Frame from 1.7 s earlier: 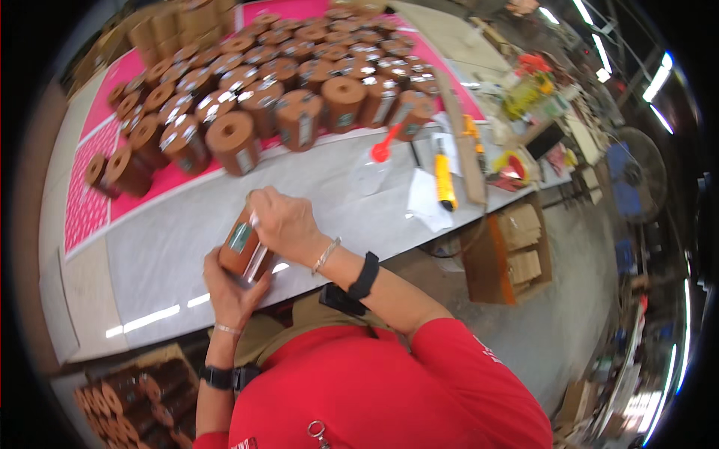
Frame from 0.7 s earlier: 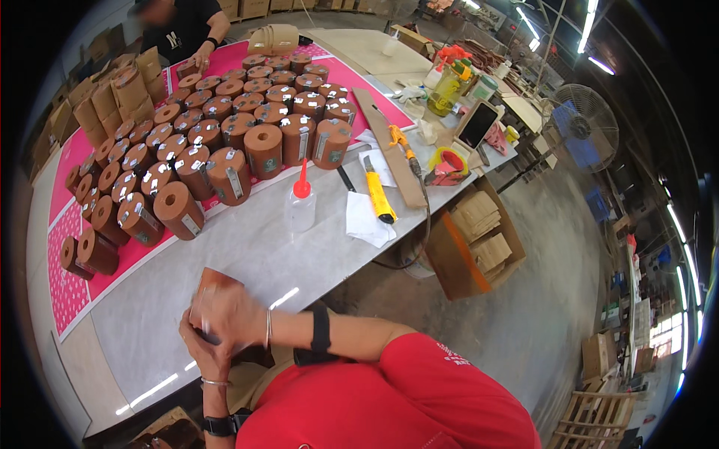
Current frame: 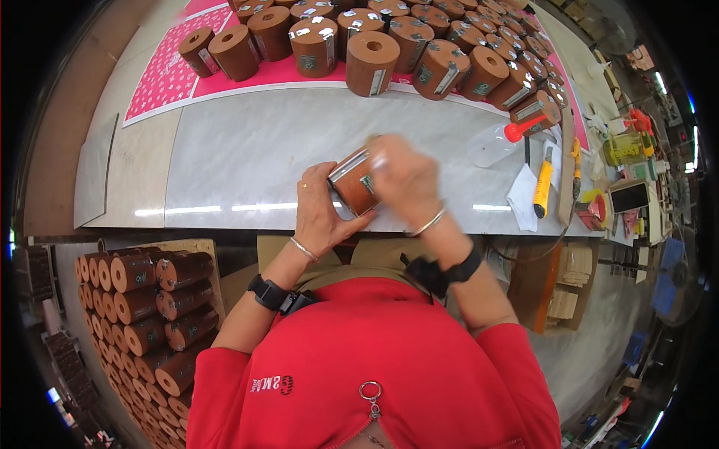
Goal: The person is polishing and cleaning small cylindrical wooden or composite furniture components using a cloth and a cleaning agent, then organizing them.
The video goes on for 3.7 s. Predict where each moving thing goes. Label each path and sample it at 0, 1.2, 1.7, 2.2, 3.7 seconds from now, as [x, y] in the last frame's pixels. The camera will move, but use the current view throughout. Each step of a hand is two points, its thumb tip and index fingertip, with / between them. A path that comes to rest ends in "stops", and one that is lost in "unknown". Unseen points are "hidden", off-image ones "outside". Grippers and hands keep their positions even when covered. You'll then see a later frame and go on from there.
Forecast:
brown cylindrical component with metal strip: [359, 182] [367, 166] [388, 163] [386, 174] [394, 168]
stained white cloth: [376, 157] [389, 138] [360, 188] [413, 144] [387, 199]
left hand: [367, 213]/[334, 165] [370, 203]/[342, 151] [372, 207]/[355, 161] [373, 215]/[360, 162] [378, 212]/[366, 162]
right hand: [369, 165]/[367, 157] [391, 139]/[394, 134] [373, 168]/[374, 162] [396, 148]/[400, 147] [476, 183]/[488, 165]

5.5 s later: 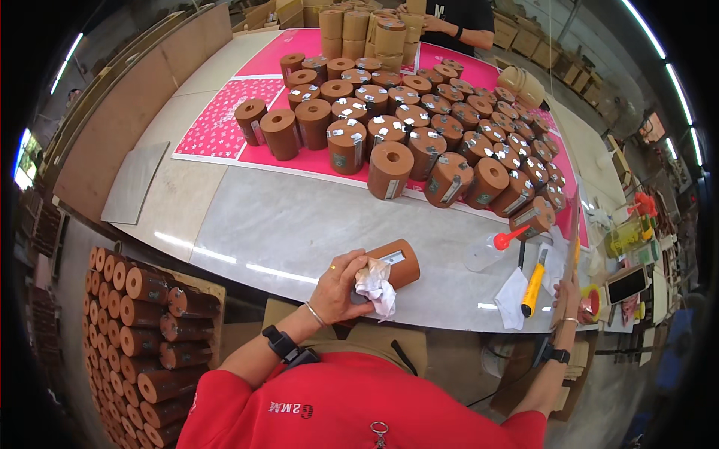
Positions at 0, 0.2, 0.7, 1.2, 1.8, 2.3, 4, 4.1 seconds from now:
brown cylindrical component with metal strip: [391, 266] [393, 262] [394, 263] [391, 266] [392, 264] [379, 272] [229, 303] [228, 303]
stained white cloth: [376, 287] [378, 284] [381, 285] [379, 288] [381, 286] [371, 292] [225, 327] [224, 327]
long cardboard strip: [572, 253] [577, 255] [641, 270] [649, 263] [620, 284] [634, 252] [234, 158] [234, 157]
left hand: [378, 303]/[367, 257] [379, 300]/[369, 254] [377, 298]/[371, 254] [373, 300]/[370, 258] [377, 300]/[369, 254] [366, 305]/[356, 262] [249, 341]/[200, 311] [248, 341]/[200, 311]
right hand: [562, 283]/[566, 274] [580, 291]/[569, 279] [595, 305]/[608, 289] [569, 302]/[624, 288] [568, 309]/[617, 295] [554, 297]/[614, 276] [272, 176]/[258, 181] [273, 177]/[259, 181]

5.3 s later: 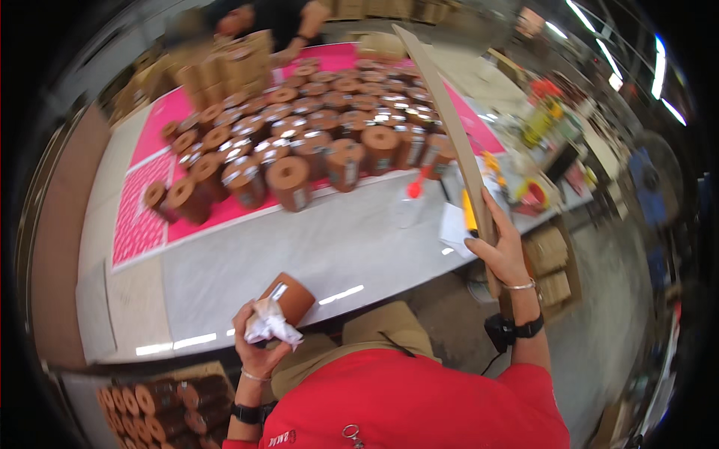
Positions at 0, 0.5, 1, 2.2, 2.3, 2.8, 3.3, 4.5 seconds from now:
brown cylindrical component with metal strip: [284, 301] [326, 272] [327, 270] [330, 274] [322, 285] [328, 266] [326, 271] [345, 285]
stained white cloth: [271, 323] [309, 290] [312, 293] [340, 243] [315, 276] [387, 230] [331, 257] [356, 255]
long cardboard strip: [462, 146] [502, 185] [490, 200] stops
left hand: [300, 341]/[253, 304] [325, 310]/[292, 271] [330, 308]/[295, 271] [337, 301]/[298, 264] [335, 300]/[297, 264] [333, 298]/[295, 263] [330, 299]/[295, 265] [357, 315]/[314, 271]
right hand: [473, 244]/[489, 192] [498, 238]/[515, 214] [372, 272]/[369, 236] [351, 251]/[340, 241] [337, 266]/[322, 258] [391, 230]/[388, 221] [341, 265]/[340, 241] [355, 265]/[358, 259]

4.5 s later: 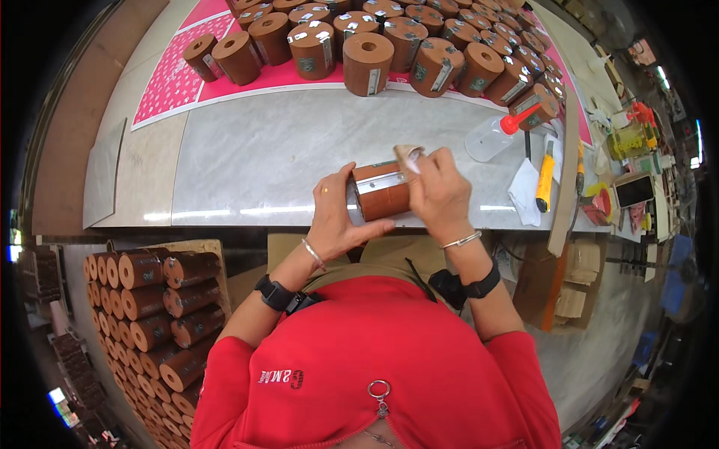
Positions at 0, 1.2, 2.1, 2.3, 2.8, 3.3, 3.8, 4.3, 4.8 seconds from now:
brown cylindrical component with metal strip: [382, 191] [362, 165] [360, 175] [368, 168] [366, 167] [371, 166] [379, 155] [383, 154] [207, 264]
stained white cloth: [409, 159] [339, 190] [343, 136] [365, 176] [341, 184] [398, 174] [442, 159] stops
left hand: [383, 230]/[351, 164] [374, 206]/[343, 140] [379, 205]/[349, 147] [378, 203]/[345, 144] [377, 208]/[347, 150] [379, 204]/[350, 147] [394, 193]/[357, 125] [384, 200]/[356, 150] [225, 284]/[180, 253]
right hand: [404, 171]/[410, 165] [356, 181]/[363, 171] [357, 152]/[351, 135] [371, 183]/[369, 169] [358, 193]/[353, 180] [400, 180]/[399, 171] [444, 152]/[445, 150] [442, 156]/[445, 156] [445, 156]/[448, 157]

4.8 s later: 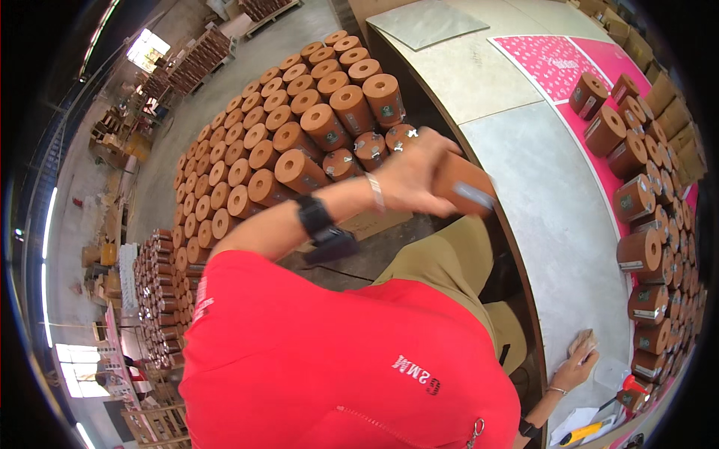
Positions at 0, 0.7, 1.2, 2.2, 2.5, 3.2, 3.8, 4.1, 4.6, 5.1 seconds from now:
brown cylindrical component with metal strip: [463, 185] [329, 154] [331, 154] [337, 153] stops
stained white cloth: [582, 343] [581, 343] [573, 341] [567, 341] [591, 333] [608, 275] [586, 281] [616, 295] [603, 288] [605, 284]
brown cylindrical component with metal strip: [604, 131] [604, 131] [604, 131] [597, 169] [585, 261] [579, 290] [579, 289] [579, 289] [593, 287] [597, 291]
left hand: [448, 208]/[456, 150] [324, 165]/[319, 126] [427, 113]/[420, 64] [593, 191]/[590, 146] [563, 286]/[585, 235] [552, 313]/[582, 270] [550, 312]/[584, 272] [552, 311]/[582, 268] [578, 279]/[598, 273] [587, 276]/[594, 272]
right hand: [587, 344]/[585, 346] [583, 344]/[581, 346] [575, 342]/[574, 347] [566, 345]/[580, 336] [590, 332]/[596, 328] [602, 280]/[606, 279] [580, 290]/[586, 290] [615, 291]/[616, 297] [602, 290]/[606, 296] [603, 289]/[606, 296]

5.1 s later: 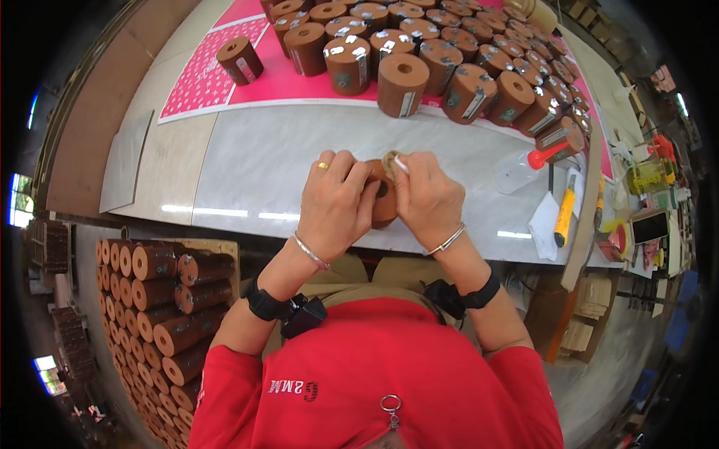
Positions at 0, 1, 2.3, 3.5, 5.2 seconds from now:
stained white cloth: [394, 164] [394, 171] [335, 198] [349, 197] [418, 171]
brown cylindrical component with metal strip: [380, 194] [383, 204] [377, 183] [394, 187] [394, 207]
left hand: [370, 185]/[367, 178] [374, 189]/[367, 182] [374, 222]/[343, 178] [385, 232]/[362, 185] [390, 249]/[361, 188]
right hand: [397, 169]/[407, 169] [395, 175]/[403, 173] [346, 203]/[351, 201] [369, 192]/[378, 197] [419, 173]/[427, 176]

